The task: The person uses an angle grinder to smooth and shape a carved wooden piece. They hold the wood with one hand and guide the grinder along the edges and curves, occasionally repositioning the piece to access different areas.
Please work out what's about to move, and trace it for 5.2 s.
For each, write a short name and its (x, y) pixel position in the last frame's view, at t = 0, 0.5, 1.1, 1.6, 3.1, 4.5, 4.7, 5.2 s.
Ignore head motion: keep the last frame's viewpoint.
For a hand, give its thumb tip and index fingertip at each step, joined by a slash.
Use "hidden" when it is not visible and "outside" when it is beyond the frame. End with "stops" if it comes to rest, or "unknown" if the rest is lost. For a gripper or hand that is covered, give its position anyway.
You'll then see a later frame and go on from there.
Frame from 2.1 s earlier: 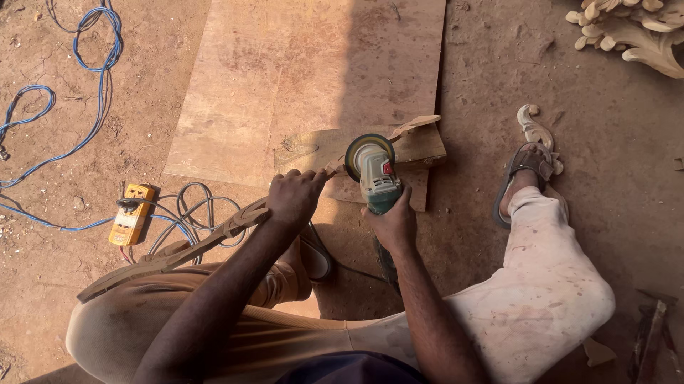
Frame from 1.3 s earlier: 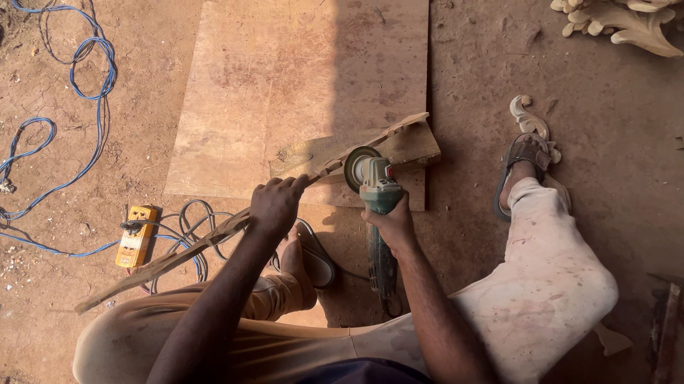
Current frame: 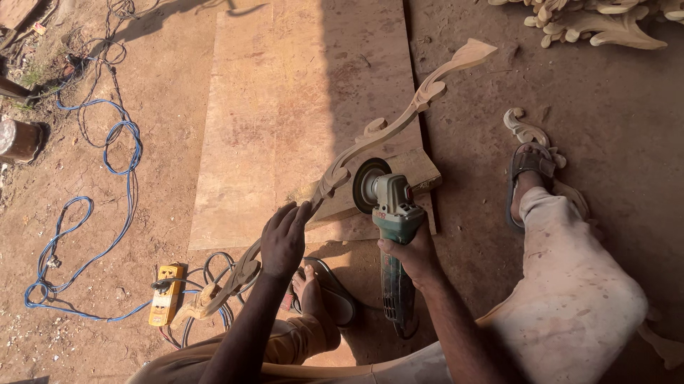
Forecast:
green angle grinder: (398, 228) (396, 228) (399, 224) (395, 224) (424, 220) (389, 230) stops
long carved wooden scroll strip: (329, 183) (330, 181) (330, 178) (329, 173) (297, 113) (388, 177) (380, 178) (362, 171)
left hand: (300, 219)/(307, 200) (301, 220)/(306, 199) (300, 219)/(307, 198) (298, 212)/(304, 193) (299, 127)/(294, 127) (339, 185)/(337, 173) (334, 185)/(333, 175) (331, 179)/(331, 168)
right hand: (382, 244)/(396, 207) (381, 244)/(395, 208) (384, 240)/(400, 205) (388, 236)/(384, 220) (414, 226)/(415, 210) (377, 240)/(390, 207) (378, 238)/(388, 210) (378, 239)/(384, 212)

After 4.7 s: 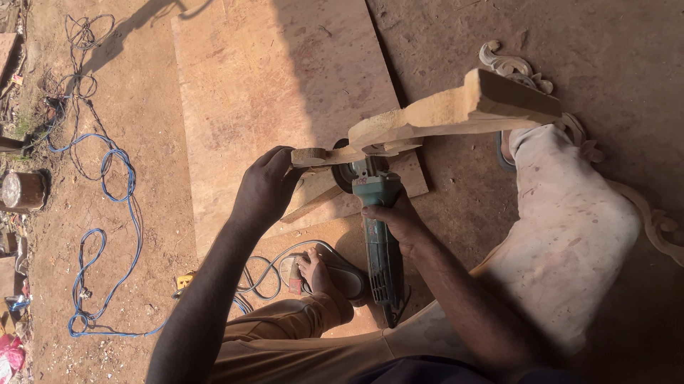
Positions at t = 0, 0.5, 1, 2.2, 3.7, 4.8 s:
green angle grinder: (377, 201) (374, 198) (403, 180) (367, 199) (384, 197) (371, 207)
long carved wooden scroll strip: (347, 151) (326, 149) (178, 187) (240, 221) stops
left hand: (303, 169)/(299, 159) (297, 164)/(295, 153) (208, 168)/(200, 171) (262, 187)/(264, 189) (261, 188)/(259, 191) (258, 194)/(255, 200)
right hand: (363, 212)/(372, 182) (364, 213)/(370, 185) (391, 191)/(397, 168) (353, 220)/(374, 179) (369, 214)/(386, 181) (357, 228)/(373, 189)

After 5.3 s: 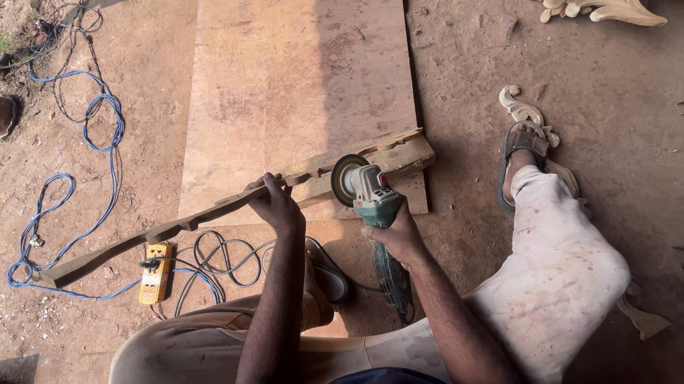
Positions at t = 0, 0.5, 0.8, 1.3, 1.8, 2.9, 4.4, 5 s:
green angle grinder: (379, 212) (378, 210) (388, 212) (364, 221) (365, 226) (372, 223) (379, 224) (378, 231)
long carved wooden scroll strip: (244, 198) (243, 199) (244, 201) (255, 207) (266, 211) (275, 219) (279, 228) (282, 230)
left hand: (268, 178)/(262, 182) (272, 177)/(267, 180) (263, 183)/(258, 187) (257, 198)/(253, 200) (259, 207)/(259, 207) (266, 216)/(271, 212) (270, 223)/(276, 220) (270, 227)/(278, 224)
right hand: (366, 231)/(387, 196) (365, 232)/(389, 195) (373, 222)/(384, 200) (351, 240)/(366, 204) (355, 239)/(359, 215) (363, 231)/(365, 217) (366, 235)/(380, 211) (369, 242)/(372, 228)

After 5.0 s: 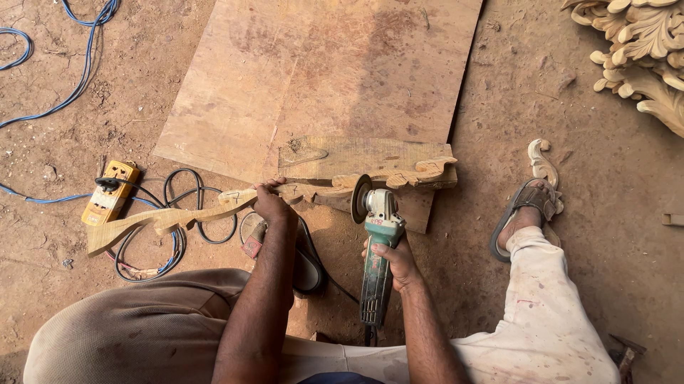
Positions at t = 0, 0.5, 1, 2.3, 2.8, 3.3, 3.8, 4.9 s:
green angle grinder: (382, 237) (385, 233) (379, 239) (430, 236) (431, 246) (435, 228) (437, 217) (346, 191)
long carved wooden scroll strip: (270, 193) (270, 196) (267, 198) (314, 179) (350, 160) outside (351, 90) (353, 136)
left hand: (258, 185)/(269, 185) (260, 186)/(269, 187) (255, 188)/(266, 187) (338, 136)/(325, 132) (401, 122)/(399, 85) outside (237, 87)/(228, 72) (173, 231)/(181, 213)
right hand: (373, 248)/(372, 230) (371, 240)/(386, 218) (373, 250)/(366, 235) (421, 235)/(424, 227) (427, 239)/(436, 232) (427, 226)/(429, 218) (426, 217)/(438, 204) (338, 216)/(368, 178)

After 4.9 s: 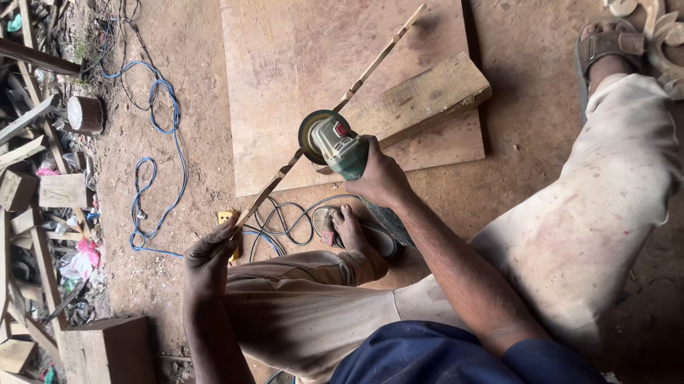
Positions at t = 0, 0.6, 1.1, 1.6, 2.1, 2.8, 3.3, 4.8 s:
green angle grinder: (347, 160) (340, 164) (342, 163) (338, 163) (370, 155) (361, 160) (371, 158) (384, 167)
long carved wooden scroll strip: (333, 113) (334, 117) (340, 116) (342, 115) (318, 133) (313, 145) (315, 141) (324, 125)
left hand: (233, 243)/(232, 229) (232, 246)/(231, 231) (234, 249)/(233, 234) (237, 248)/(236, 232) (241, 230)/(241, 213) (253, 225)/(260, 210) (254, 235)/(261, 216) (250, 239)/(257, 220)
right hand: (349, 184)/(363, 139) (339, 192)/(351, 144) (345, 192)/(358, 144) (345, 192)/(355, 142) (362, 181)/(381, 134) (360, 185)/(376, 131) (366, 188)/(385, 133) (374, 187)/(378, 156)

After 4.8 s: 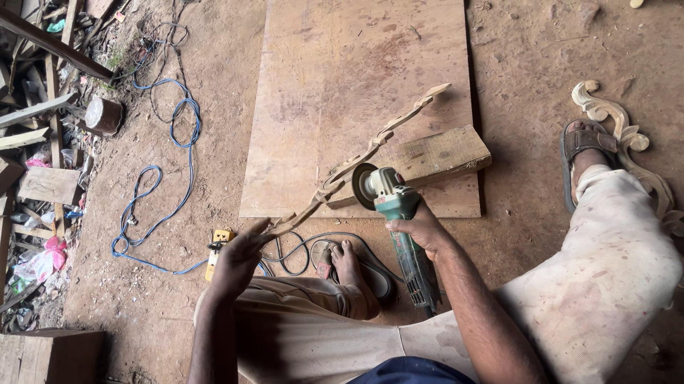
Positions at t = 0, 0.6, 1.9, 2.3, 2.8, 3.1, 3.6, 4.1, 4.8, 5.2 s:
green angle grinder: (400, 211) (480, 190) (426, 187) (407, 191) (389, 194) (409, 196) (418, 198) (422, 186) (451, 180) (415, 198)
long carved wooden scroll strip: (353, 163) (393, 154) (282, 102) (269, 124) (252, 136) (326, 98) (423, 102) (453, 90) (362, 84) (360, 130)
left hand: (261, 255)/(272, 238) (358, 231)/(341, 212) (325, 108)/(314, 100) (322, 133)/(315, 123) (312, 146)/(315, 144) (350, 146)/(343, 132) (383, 152)/(370, 133) (387, 140)/(375, 140) (365, 97)/(357, 106) (360, 123)/(355, 135)
right hand: (389, 228)/(395, 200) (463, 191)/(473, 173) (409, 203)/(422, 172) (388, 204)/(405, 177) (379, 204)/(387, 183) (394, 209)/(408, 180) (407, 208)/(420, 188) (409, 206)/(437, 170) (439, 207)/(476, 165) (411, 225)/(434, 180)

